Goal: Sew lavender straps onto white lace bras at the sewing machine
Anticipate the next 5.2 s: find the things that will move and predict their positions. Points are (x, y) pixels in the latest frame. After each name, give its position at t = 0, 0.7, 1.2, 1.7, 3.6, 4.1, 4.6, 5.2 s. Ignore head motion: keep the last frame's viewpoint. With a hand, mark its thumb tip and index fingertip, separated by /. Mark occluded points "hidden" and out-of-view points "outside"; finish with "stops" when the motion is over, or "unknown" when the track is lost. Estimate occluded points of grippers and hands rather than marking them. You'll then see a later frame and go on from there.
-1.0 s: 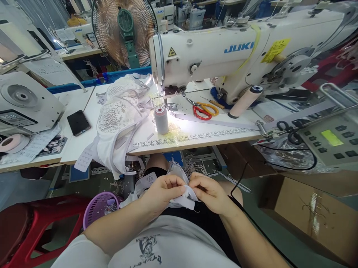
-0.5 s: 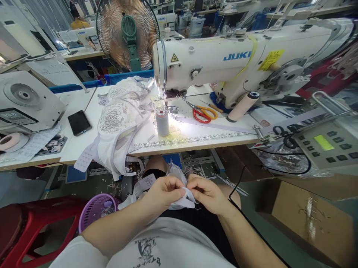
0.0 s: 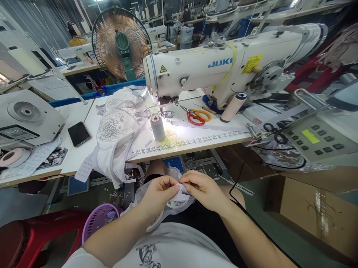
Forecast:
hand sewing needle with thread: (180, 183) (179, 186) (198, 183) (218, 180) (209, 184) (180, 184) stops
left hand: (183, 187)/(179, 189) (182, 184)/(177, 188) (175, 181)/(172, 185) (174, 190)/(178, 192) (174, 181)/(172, 183) (175, 182)/(174, 184) (174, 182)/(173, 183) (174, 184)/(174, 187)

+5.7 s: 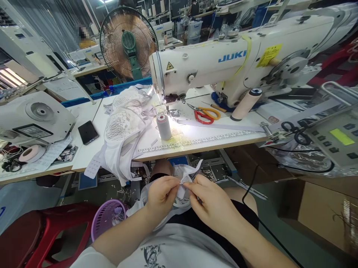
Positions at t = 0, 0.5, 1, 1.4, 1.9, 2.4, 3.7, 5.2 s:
hand sewing needle with thread: (183, 185) (185, 188) (185, 187) (186, 187) (183, 181) (226, 161) hidden hidden
left hand: (176, 186)/(183, 185) (178, 192)/(188, 191) (179, 192)/(188, 192) (183, 190)/(190, 191) (180, 189)/(185, 191) (183, 185)/(176, 185) (181, 189)/(187, 182) (188, 177)/(184, 179)
right hand: (192, 191)/(183, 191) (191, 192)/(181, 189) (190, 190)/(182, 189) (186, 185)/(186, 189) (186, 181)/(184, 184) (238, 146)/(238, 150) (194, 193)/(197, 199) unknown

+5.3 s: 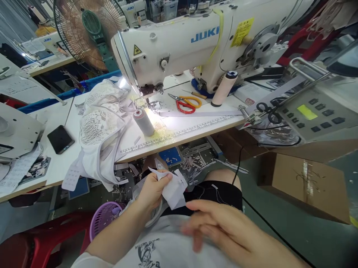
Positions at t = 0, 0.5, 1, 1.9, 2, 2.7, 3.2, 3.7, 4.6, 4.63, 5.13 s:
white lace bra with lavender strap: (172, 191) (171, 197) (172, 198) (171, 198) (171, 198) (173, 201) (172, 202) stops
hand sewing needle with thread: hidden (183, 186) (182, 187) (181, 187) (181, 187) (182, 189) (182, 191) (181, 194) stops
left hand: (174, 175)/(171, 176) (175, 179)/(173, 182) (176, 181)/(176, 184) (175, 181)/(175, 185) (175, 181)/(175, 185) (179, 192)/(176, 190) (181, 194)/(178, 195) (181, 195)/(180, 197) (181, 196)/(180, 199) (181, 197)/(180, 200) (181, 200)/(178, 202)
right hand: (204, 222)/(186, 209) (187, 186)/(180, 186) (187, 187)/(180, 188) (187, 188)/(179, 188) (187, 188)/(179, 188) (188, 189)/(182, 192) (189, 190)/(182, 195) (185, 192)/(182, 198) (185, 195)/(180, 199) (185, 195)/(180, 200) (181, 197)/(181, 201)

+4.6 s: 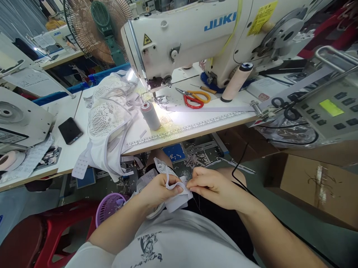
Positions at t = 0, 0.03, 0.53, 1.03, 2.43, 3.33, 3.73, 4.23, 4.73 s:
white lace bra with lavender strap: (177, 196) (177, 196) (176, 196) (175, 193) (172, 187) (173, 190) (176, 190) stops
hand sewing needle with thread: (186, 188) (186, 188) (185, 188) (181, 182) (225, 183) (178, 179) (185, 176) (180, 173) (185, 170)
left hand: (186, 189)/(184, 192) (186, 189)/(185, 193) (185, 192)/(182, 194) (184, 181)/(179, 184) (174, 172)/(172, 175) (179, 175)/(176, 179) (180, 178)/(178, 182) stops
right hand: (190, 188)/(185, 192) (190, 188)/(185, 192) (186, 190)/(185, 194) (184, 184)/(179, 181) (228, 190)/(220, 189) (178, 179)/(178, 176) (187, 177)/(189, 182) (186, 171)/(190, 178) (187, 171)/(190, 176)

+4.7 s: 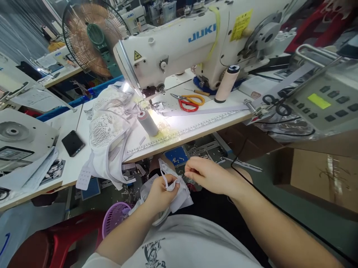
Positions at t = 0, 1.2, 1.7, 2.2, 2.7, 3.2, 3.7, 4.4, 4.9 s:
hand sewing needle with thread: (185, 173) (185, 166) (250, 145) (247, 162) (182, 181) stops
right hand: (187, 174)/(190, 179) (188, 159)/(189, 164) (289, 130)/(284, 138) (252, 156)/(249, 158) (185, 181)/(182, 186) (184, 182)/(183, 188) (183, 183)/(184, 190) (184, 183)/(183, 189) (182, 181)/(183, 187)

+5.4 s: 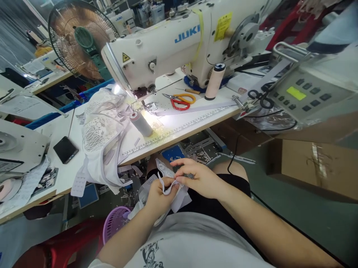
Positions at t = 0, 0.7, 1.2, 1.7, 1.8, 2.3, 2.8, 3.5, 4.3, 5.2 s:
white lace bra with lavender strap: (178, 196) (177, 195) (178, 197) (173, 192) (172, 191) (161, 184) (152, 186) (154, 186) (157, 189) (157, 187)
red and yellow handled scissors: (180, 100) (180, 100) (180, 100) (180, 100) (180, 100) (180, 100) (173, 106) (191, 159) (188, 175) (188, 138)
hand sewing needle with thread: (176, 179) (220, 152) (215, 135) (230, 126) (229, 126) hidden hidden hidden hidden hidden
left hand: (179, 185)/(180, 190) (182, 185)/(180, 190) (182, 190)/(180, 195) (176, 183)/(174, 185) (174, 178)/(172, 180) (155, 163)/(154, 167) (149, 168)/(150, 169) (154, 168)/(155, 171) (157, 171)/(156, 175) (154, 171)/(150, 175)
right hand: (179, 177)/(176, 181) (241, 131)/(236, 137) (235, 126)/(230, 131) (262, 111)/(256, 118) (258, 108)/(257, 115) (187, 103)/(185, 105) (178, 108)/(179, 106) (191, 167)/(196, 159) (191, 184)/(195, 175) (185, 141)/(195, 142)

